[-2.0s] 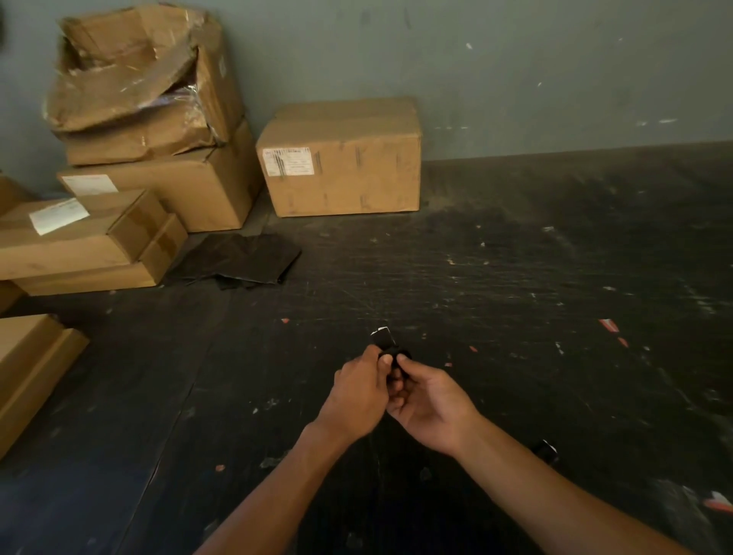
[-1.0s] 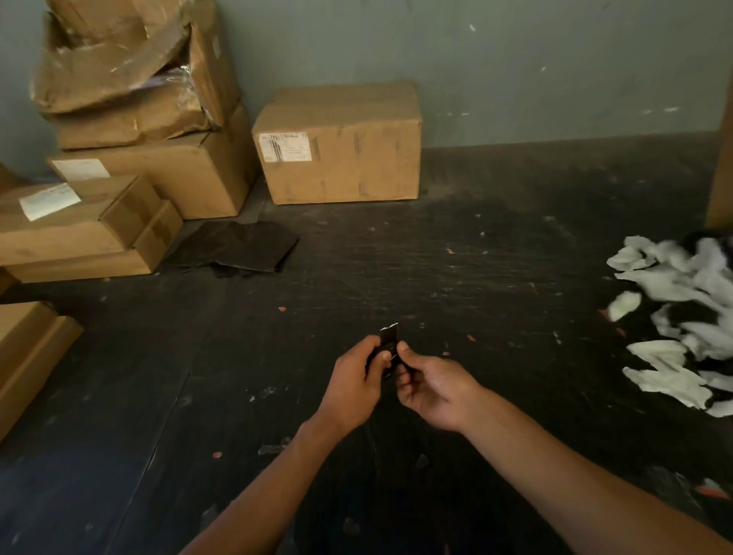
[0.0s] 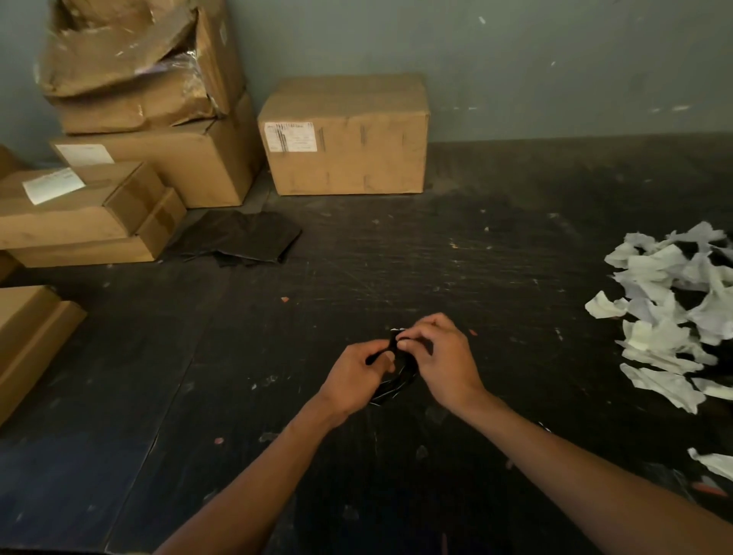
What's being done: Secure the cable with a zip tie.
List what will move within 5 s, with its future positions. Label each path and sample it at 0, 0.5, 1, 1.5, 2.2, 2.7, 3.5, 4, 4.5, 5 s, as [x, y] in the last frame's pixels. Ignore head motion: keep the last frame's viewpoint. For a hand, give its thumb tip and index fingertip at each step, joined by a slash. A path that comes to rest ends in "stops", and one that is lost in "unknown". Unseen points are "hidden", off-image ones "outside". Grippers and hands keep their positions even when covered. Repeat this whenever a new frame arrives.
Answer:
coiled black cable: [392, 378] [394, 379] [392, 370] [388, 347] [388, 371] [397, 377] [397, 380] [392, 369] [389, 381] [375, 382]
black strap tie with metal buckle: [397, 339] [405, 347] [408, 342] [426, 342] hidden hidden hidden hidden hidden hidden
black strap tie with metal buckle: [545, 429] hidden hidden hidden [539, 436] [495, 420] [428, 345] [416, 339] [417, 354] [408, 348]
left hand: [389, 355]/[405, 357] [392, 361]/[404, 370] [395, 359]/[398, 348] [369, 342]/[381, 339] [392, 338]/[377, 333] [398, 346]/[414, 351] [411, 346]/[424, 352] [401, 335]/[417, 344] [401, 344]/[414, 356] [391, 339]/[400, 352]
right hand: [401, 342]/[396, 336] [401, 349]/[399, 334] [410, 336]/[407, 331] [426, 338]/[424, 333] [515, 428]/[507, 406] [482, 412]/[480, 410] [426, 345]/[418, 332] [421, 344]/[405, 325] [417, 352]/[408, 353] [426, 352]/[417, 354]

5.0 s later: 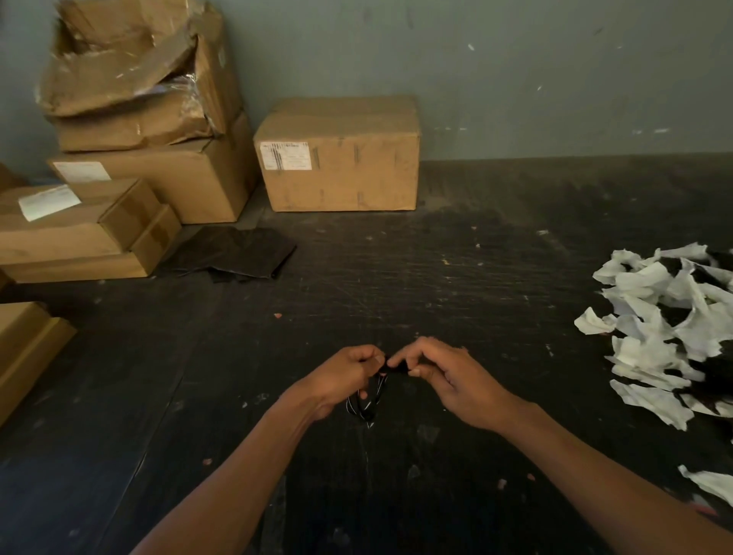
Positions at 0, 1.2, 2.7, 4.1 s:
coiled black cable: [365, 399] [373, 351] [373, 363] [381, 382]
black strap tie with metal buckle: [395, 367] [403, 383] [378, 330] [392, 347]
left hand: [382, 356]/[391, 369] [371, 333]/[371, 321] [381, 343]/[369, 326] [392, 366]/[381, 342]
right hand: [415, 369]/[407, 372] [400, 387]/[395, 387] [391, 360]/[383, 338] [393, 352]/[389, 333]

